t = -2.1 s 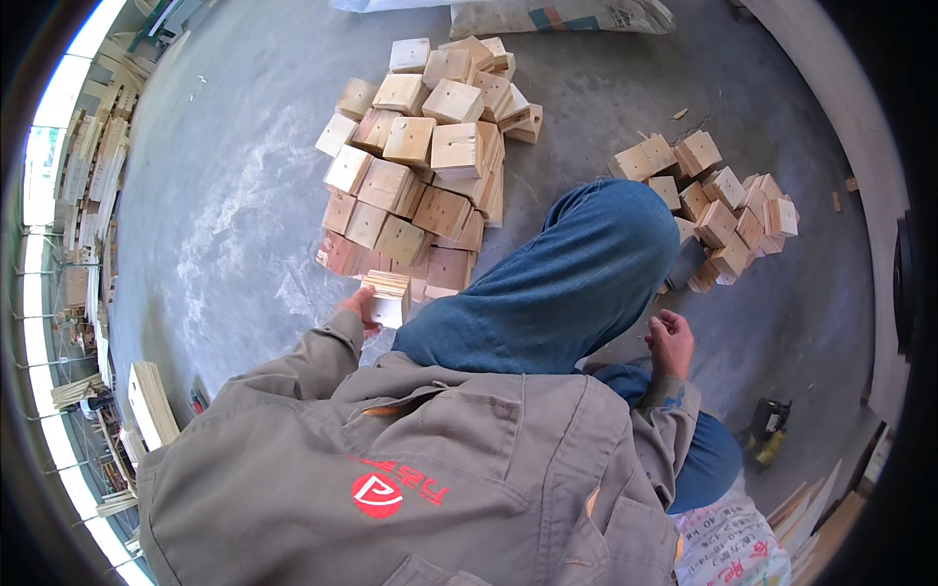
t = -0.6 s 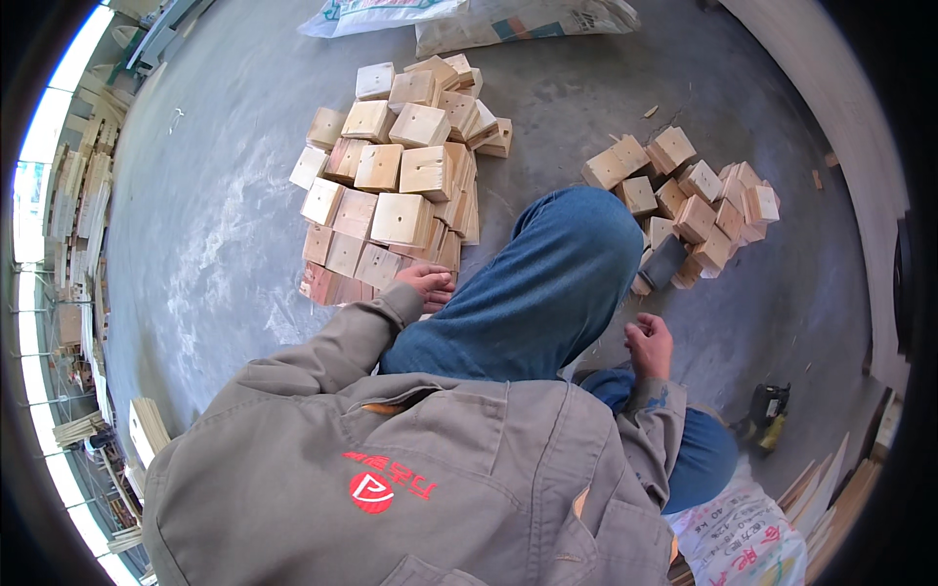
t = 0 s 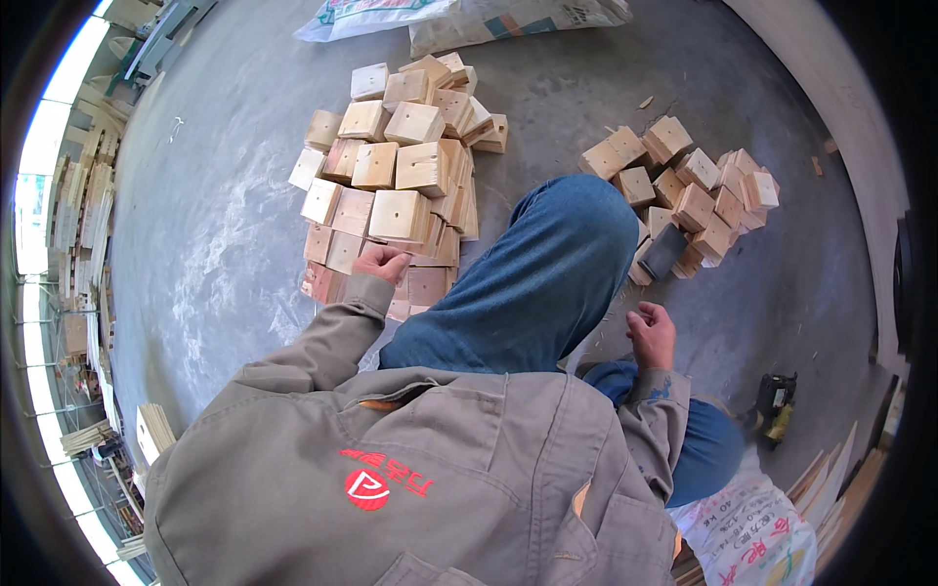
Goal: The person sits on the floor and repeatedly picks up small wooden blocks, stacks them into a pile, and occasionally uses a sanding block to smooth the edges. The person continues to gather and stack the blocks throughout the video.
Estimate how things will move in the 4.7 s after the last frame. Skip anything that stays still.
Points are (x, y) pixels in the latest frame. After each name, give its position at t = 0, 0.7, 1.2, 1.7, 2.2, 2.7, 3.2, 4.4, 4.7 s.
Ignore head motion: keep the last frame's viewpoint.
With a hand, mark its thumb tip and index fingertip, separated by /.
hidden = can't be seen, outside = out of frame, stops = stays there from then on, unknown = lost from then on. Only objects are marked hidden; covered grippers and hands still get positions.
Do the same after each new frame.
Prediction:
layered wooden block with white and brown faces: (759, 190) (759, 190) (759, 190) (759, 190) (759, 190) (760, 192) (732, 223) (603, 323) (616, 316)
left hand: (407, 258)/(402, 253) (422, 255)/(420, 249) (504, 90)/(506, 79) (628, 137)/(633, 100) (735, 191)/(742, 147) (754, 205)/(759, 171) (733, 204)/(717, 191) (616, 303)/(607, 289) (626, 299)/(610, 286)
right hand: (630, 314)/(637, 305) (631, 320)/(634, 304) (626, 307)/(639, 303) (629, 299)/(641, 288) (664, 293)/(666, 286) (677, 301)/(680, 298) (687, 314)/(701, 306) (628, 340)/(640, 329) (647, 335)/(658, 328)

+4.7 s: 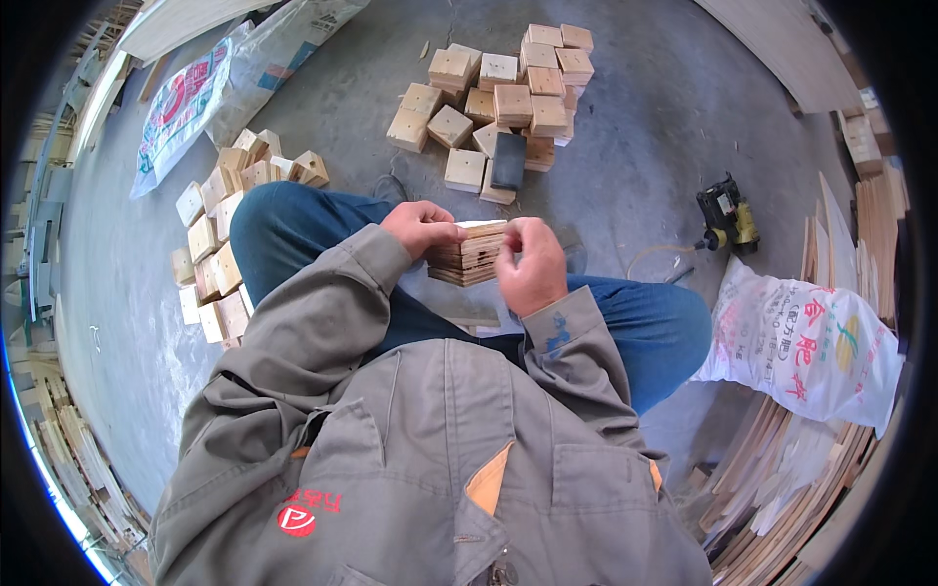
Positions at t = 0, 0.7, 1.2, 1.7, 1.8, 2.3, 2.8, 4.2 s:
layered wooden block with white and brown faces: (466, 252) (460, 252) (463, 254) (466, 236) (467, 230) (475, 217) (483, 197) (475, 202)
left hand: (463, 231)/(452, 229) (462, 230)/(451, 232) (468, 232)/(453, 234) (461, 218)/(447, 218) (455, 213)/(444, 211) (451, 200)/(447, 200) (443, 180)/(457, 203) (479, 215)/(451, 186)
right hand: (506, 247)/(510, 233) (495, 250)/(493, 239) (499, 251)/(497, 239) (536, 240)/(538, 227) (549, 231)/(556, 222) (530, 226)/(541, 214) (517, 210)/(514, 206) (502, 227)/(510, 219)

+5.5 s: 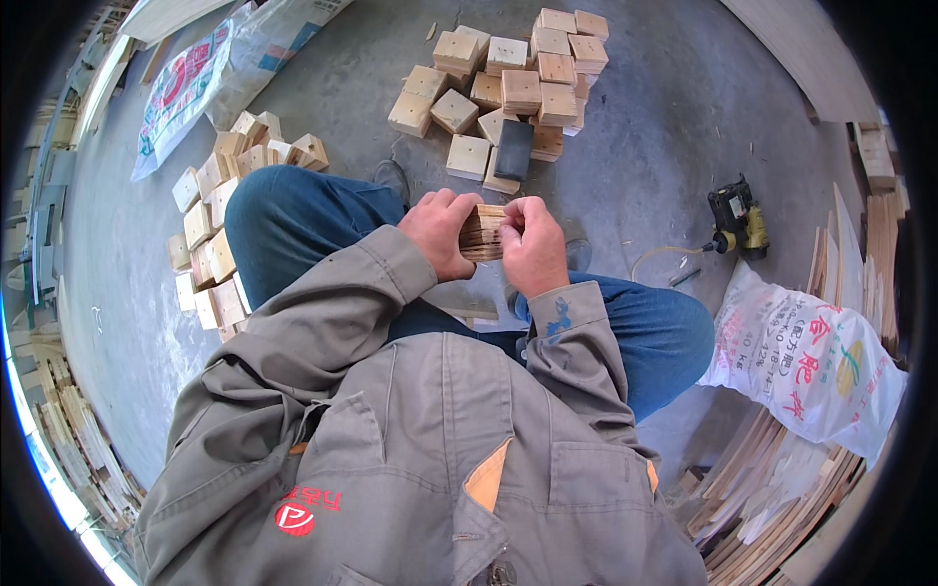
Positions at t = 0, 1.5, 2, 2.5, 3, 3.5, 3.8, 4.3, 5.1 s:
layered wooden block with white and brown faces: (482, 233) (211, 121) (220, 390) (246, 381) (230, 352) (222, 347) (222, 345) (221, 344) (210, 347)
left hand: (466, 258)/(479, 205) (184, 150)/(193, 104) (226, 397)/(225, 386) (252, 384)/(261, 375) (229, 357)/(242, 354) (227, 354)/(238, 352) (229, 358)/(239, 355) (228, 360)/(240, 357) (261, 346)/(265, 345)
right hand: (506, 225)/(512, 213) (543, 210)/(561, 183) (515, 228)/(519, 210) (527, 239)/(533, 223) (529, 243)/(535, 228) (520, 246)/(526, 231) (519, 247)/(525, 233) (509, 245)/(513, 229) (507, 242)/(513, 226)

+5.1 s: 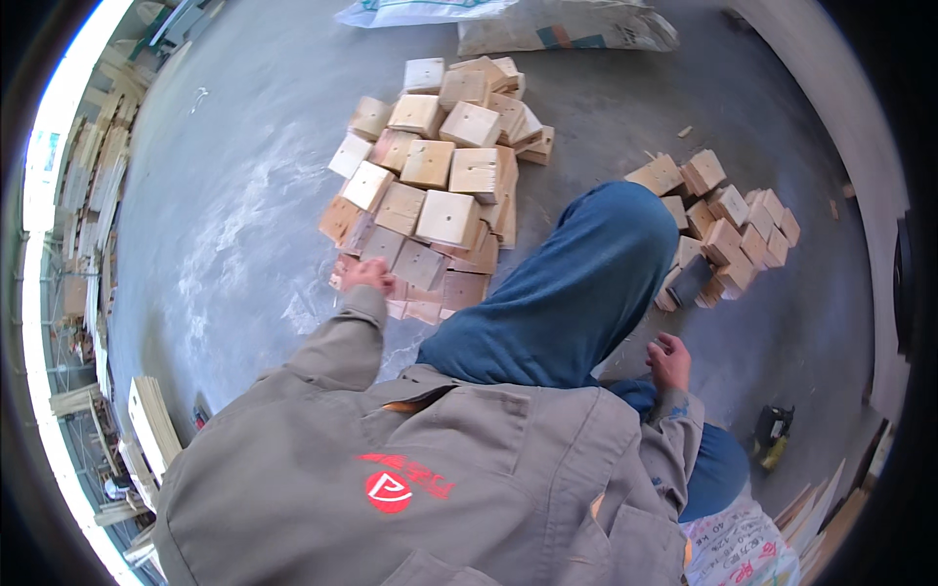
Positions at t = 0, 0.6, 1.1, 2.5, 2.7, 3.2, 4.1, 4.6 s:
layered wooden block with yellowish top: (643, 180) (643, 180) (643, 180) (628, 173) (672, 153) (705, 225) (686, 294) (685, 313)
left hand: (380, 258)/(381, 259) (462, 192)/(466, 186) (684, 151)/(675, 122) (634, 164)/(606, 161) (661, 130)/(662, 168) (682, 193)/(700, 238) (670, 259)/(682, 285) (675, 287)/(678, 299)
right hand: (650, 345)/(658, 335) (641, 342)/(651, 334) (656, 339)/(666, 328) (678, 335)/(686, 321) (661, 336)/(674, 321) (686, 339)/(708, 329) (716, 326)/(705, 321) (711, 334)/(703, 333)

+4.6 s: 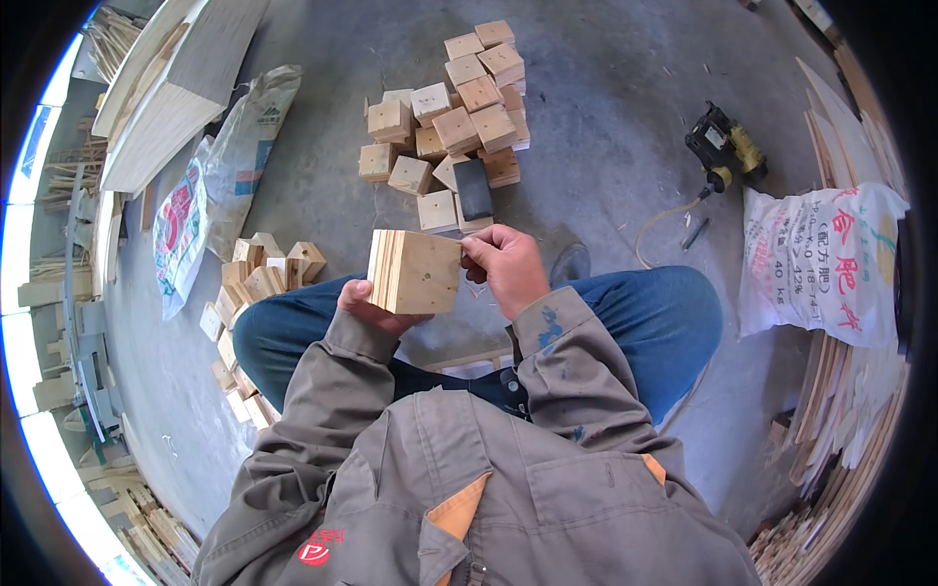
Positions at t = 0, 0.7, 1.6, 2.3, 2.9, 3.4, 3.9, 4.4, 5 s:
layered wooden block with yellowish top: (415, 271) (441, 286) (447, 285) (454, 287) (453, 287) (457, 305) (458, 318) (460, 320) (425, 340)
left hand: (366, 284)/(422, 254) (403, 327)/(435, 248) (413, 326)/(430, 249) (422, 325)/(436, 253) (423, 322)/(435, 251) (418, 335)/(445, 265) (413, 346)/(446, 277) (413, 351)/(447, 277) (391, 354)/(430, 287)
right hand: (466, 240)/(463, 247) (467, 249)/(464, 242) (476, 245)/(476, 228) (486, 240)/(492, 235) (489, 251)/(486, 223) (494, 279)/(484, 257) (495, 286)/(486, 271) (492, 285)/(492, 274) (491, 277)/(492, 268)

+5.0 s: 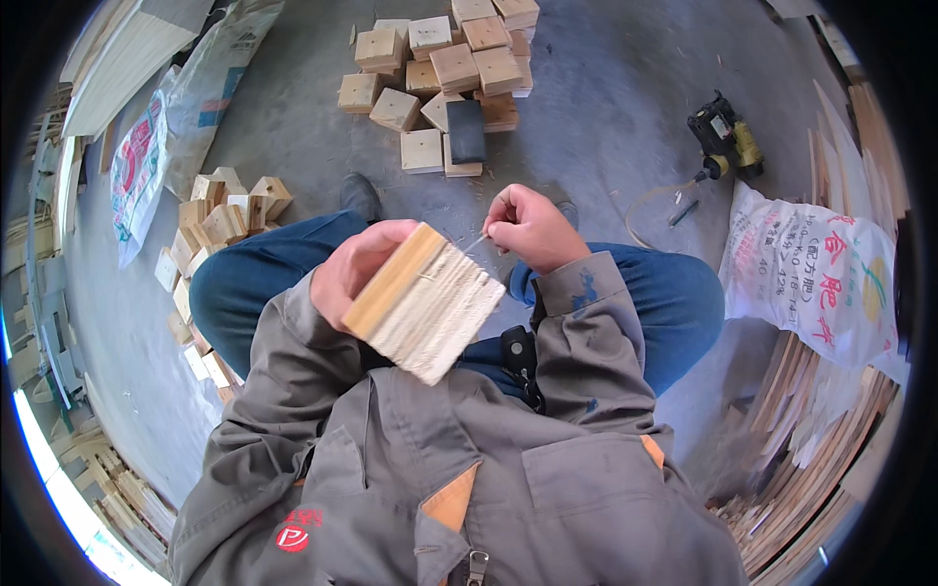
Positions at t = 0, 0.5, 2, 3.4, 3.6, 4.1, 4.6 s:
layered wooden block with yellowish top: (425, 303) (439, 250) (448, 260) (439, 212) (436, 209) (416, 213) (417, 216)
left hand: (388, 322)/(433, 241) (388, 299)/(421, 195) (410, 294)/(436, 216) (395, 212)/(407, 189) (386, 198)/(402, 186) (391, 207)/(391, 184) (392, 209)/(401, 187)
right hand: (492, 231)/(493, 221) (511, 193)/(516, 182) (523, 201)/(529, 185) (483, 192)/(474, 203) (483, 197)/(470, 199) (470, 212)/(467, 199) (464, 226)/(461, 208)

